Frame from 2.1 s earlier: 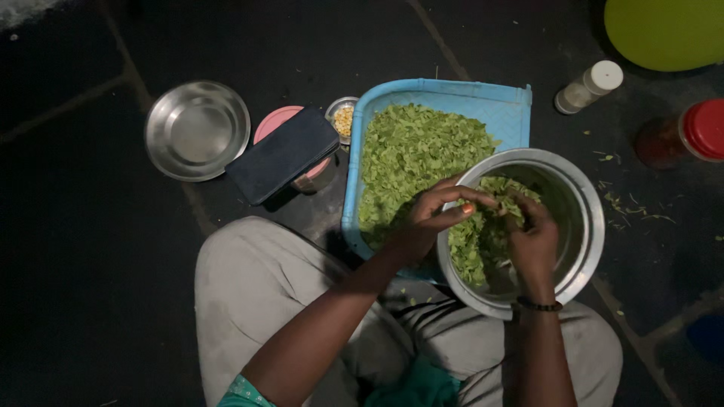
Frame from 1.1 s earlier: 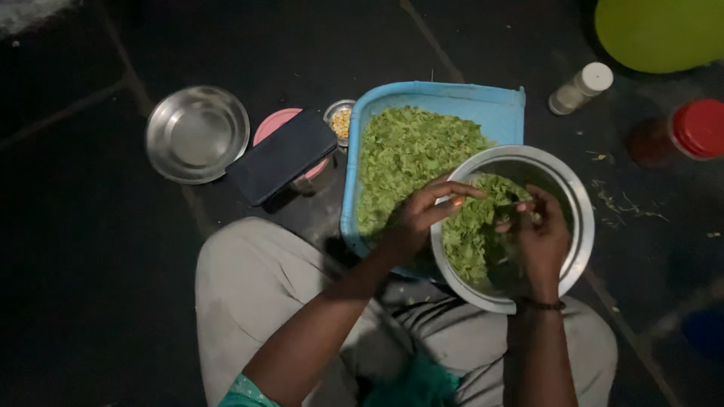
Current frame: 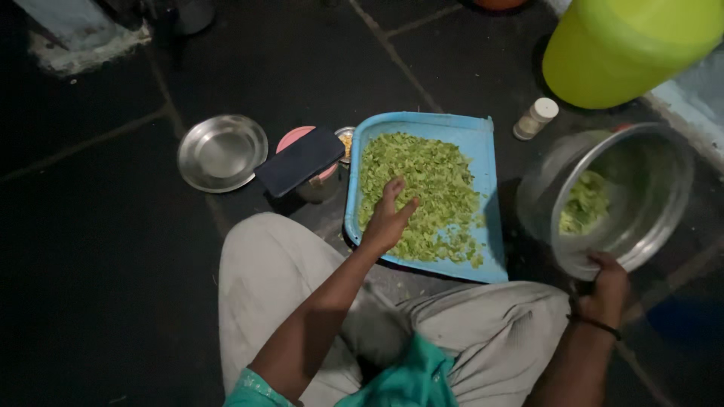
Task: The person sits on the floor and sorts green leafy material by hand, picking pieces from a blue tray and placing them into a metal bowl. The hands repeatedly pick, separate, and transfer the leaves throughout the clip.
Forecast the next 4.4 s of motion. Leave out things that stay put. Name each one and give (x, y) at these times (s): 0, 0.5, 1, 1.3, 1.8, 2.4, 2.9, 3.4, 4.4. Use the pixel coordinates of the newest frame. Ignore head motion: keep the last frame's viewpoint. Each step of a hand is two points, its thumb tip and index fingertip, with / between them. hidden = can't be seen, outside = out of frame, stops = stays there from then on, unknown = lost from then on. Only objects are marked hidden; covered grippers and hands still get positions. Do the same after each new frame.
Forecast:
steel pot with leaves: (611, 201) (592, 209) stops
left hand: (417, 200)/(399, 176) (420, 256)/(404, 204) (409, 207)/(409, 198) (424, 202)/(422, 201) (431, 214)/(435, 202) (423, 207)/(433, 212) (426, 213)/(430, 204) (421, 204)/(428, 203) (416, 184)/(444, 194)
right hand: (599, 249)/(591, 246) (591, 259)/(591, 258) (574, 234)/(629, 231) (423, 248)/(432, 230) (448, 222)/(444, 218) (446, 213)/(441, 201) (430, 245)/(437, 230) (444, 226)/(439, 219) (451, 216)/(453, 208)

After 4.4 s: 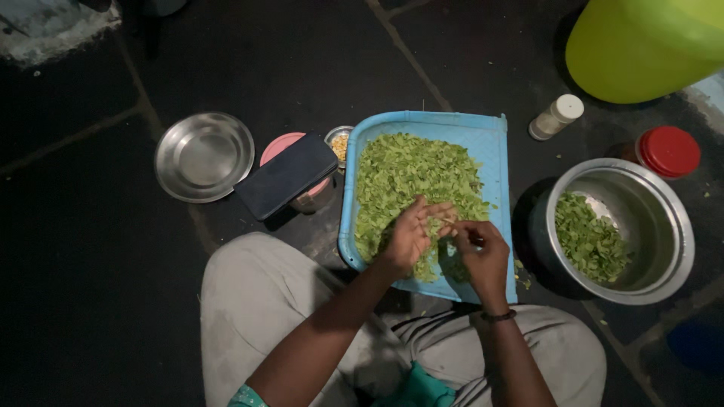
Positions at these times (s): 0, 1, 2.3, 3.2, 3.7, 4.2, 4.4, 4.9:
small bunch of green leaves: (436, 226) (431, 230) (426, 215) (440, 235) (441, 237) (473, 228) (529, 217) hidden
left hand: (418, 197)/(449, 206) (431, 211)/(447, 214) (440, 220)/(441, 196) (419, 197)/(461, 203) (413, 193)/(448, 184) (440, 223)/(443, 183) (443, 216)/(447, 176) (431, 243)/(481, 204)
right hand: (458, 234)/(459, 225) (445, 234)/(447, 227) (434, 319)/(436, 316) (451, 251)/(443, 227) (451, 239)/(439, 227) (489, 227)/(476, 215) (549, 223)/(538, 206) (480, 226)/(490, 208)

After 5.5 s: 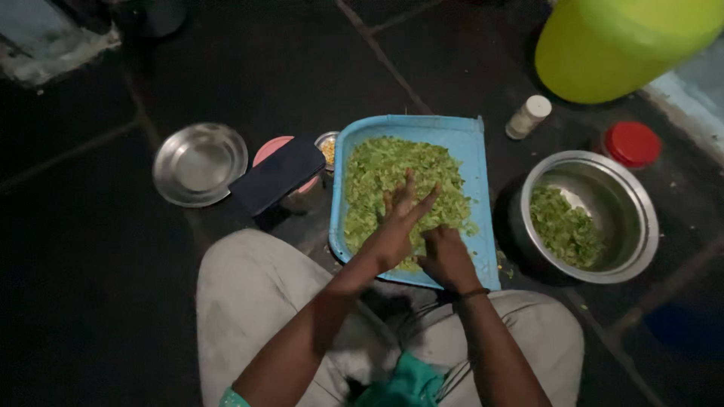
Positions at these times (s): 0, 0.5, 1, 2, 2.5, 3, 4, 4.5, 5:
small bunch of green leaves: hidden hidden hidden hidden hidden (418, 197) (429, 186) (433, 184) (440, 182)
left hand: (405, 234)/(441, 185) (246, 230)/(251, 197) (27, 386)/(101, 323) (71, 350)/(100, 297) (274, 120)/(294, 82) (408, 167)/(418, 162) (421, 172)/(419, 178) (406, 207)/(405, 207) (421, 234)/(425, 235)
right hand: (421, 260)/(425, 241) (443, 245)/(442, 231) (445, 245)/(446, 224) (457, 264)/(455, 241) (446, 201)/(441, 187) (422, 201)/(417, 193) (445, 172)/(427, 173) (440, 180)/(430, 174) (460, 171)/(436, 172)

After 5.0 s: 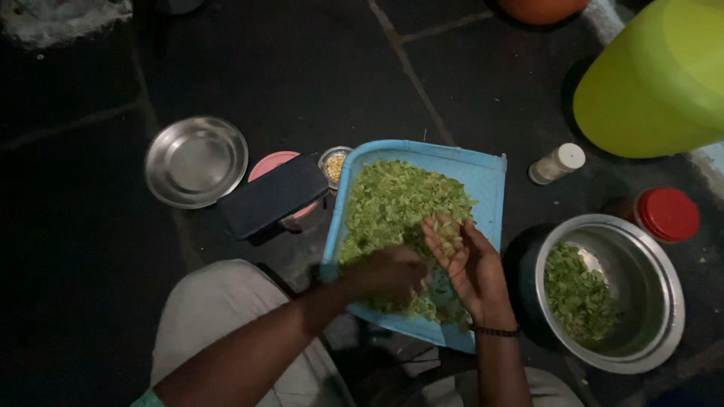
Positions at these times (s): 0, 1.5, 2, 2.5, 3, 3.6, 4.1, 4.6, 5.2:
steel pot with leaves: (606, 293) (606, 293) (606, 293) (606, 293) (606, 293) (606, 293) (606, 293) (585, 288) (578, 291)
small bunch of green leaves: (446, 234) (450, 230) (449, 238) (420, 239) (402, 236) (428, 243) hidden hidden hidden
left hand: (416, 283)/(420, 283) (423, 243)/(418, 237) (399, 333)/(402, 326) (400, 218)/(420, 227) (402, 212)/(423, 222) (416, 213)/(441, 219) (401, 197)/(430, 204) (404, 195)/(429, 208) (408, 202)/(428, 211)
right hand: (470, 228)/(443, 220) (458, 230)/(451, 207) (471, 229)/(445, 208) (458, 233)/(417, 213) (451, 236)/(450, 216) (443, 234)/(425, 232) (577, 240)/(592, 234) (507, 264)/(521, 261) (404, 282)/(411, 270)

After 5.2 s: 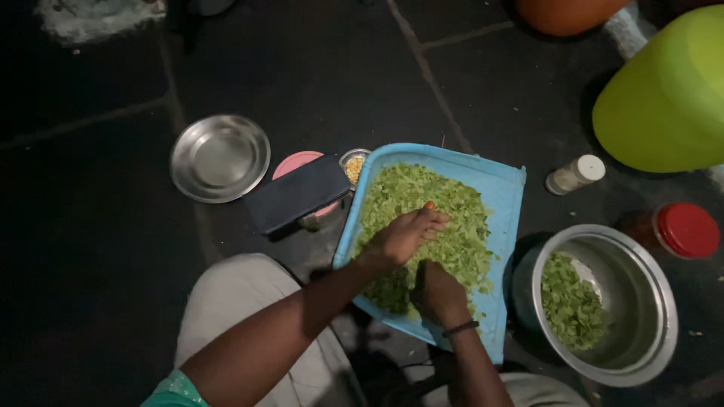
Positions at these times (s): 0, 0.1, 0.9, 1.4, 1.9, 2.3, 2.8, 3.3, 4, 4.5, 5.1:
small bunch of green leaves: hidden hidden (433, 257) (441, 240) (428, 232) (423, 236) (420, 244) (424, 239) (423, 225) (442, 241) (452, 233)
left hand: (428, 206)/(448, 215) (430, 209)/(448, 220) (430, 214)/(439, 220) (426, 222)/(436, 238) (419, 213)/(431, 220) (421, 213)/(436, 227) (424, 220)/(431, 230) (429, 221)/(439, 228) (418, 195)/(442, 212) (437, 220)/(466, 220) (419, 194)/(456, 209)
right hand: (419, 285)/(427, 274) (417, 286)/(423, 277) (437, 249)/(433, 241) (472, 226)/(440, 231) (462, 232)/(456, 221) (443, 239)/(444, 229) (428, 243)/(433, 238) (444, 236)/(443, 232) (404, 292)/(397, 290) (447, 257)/(439, 231) (464, 233)/(451, 227)

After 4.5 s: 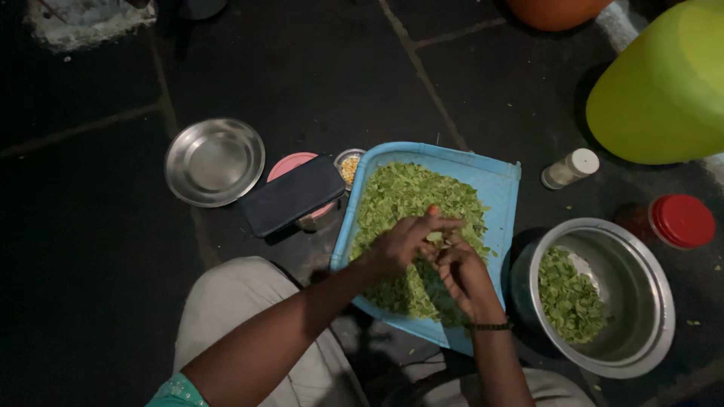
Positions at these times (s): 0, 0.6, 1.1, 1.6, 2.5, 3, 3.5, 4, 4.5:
left hand: (430, 218)/(460, 217) (412, 192)/(449, 207) (434, 222)/(437, 215) (433, 219)/(434, 215) (419, 217)/(424, 220) (420, 221)/(427, 229) (413, 215)/(425, 229) (413, 204)/(429, 218) (401, 182)/(451, 213)
right hand: (442, 254)/(434, 228) (458, 230)/(445, 224) (598, 256)/(603, 251) (436, 260)/(448, 246) (442, 243)/(432, 228) (447, 233)/(430, 228) (441, 255)/(425, 228) (458, 243)/(456, 228) (443, 252)/(435, 229)

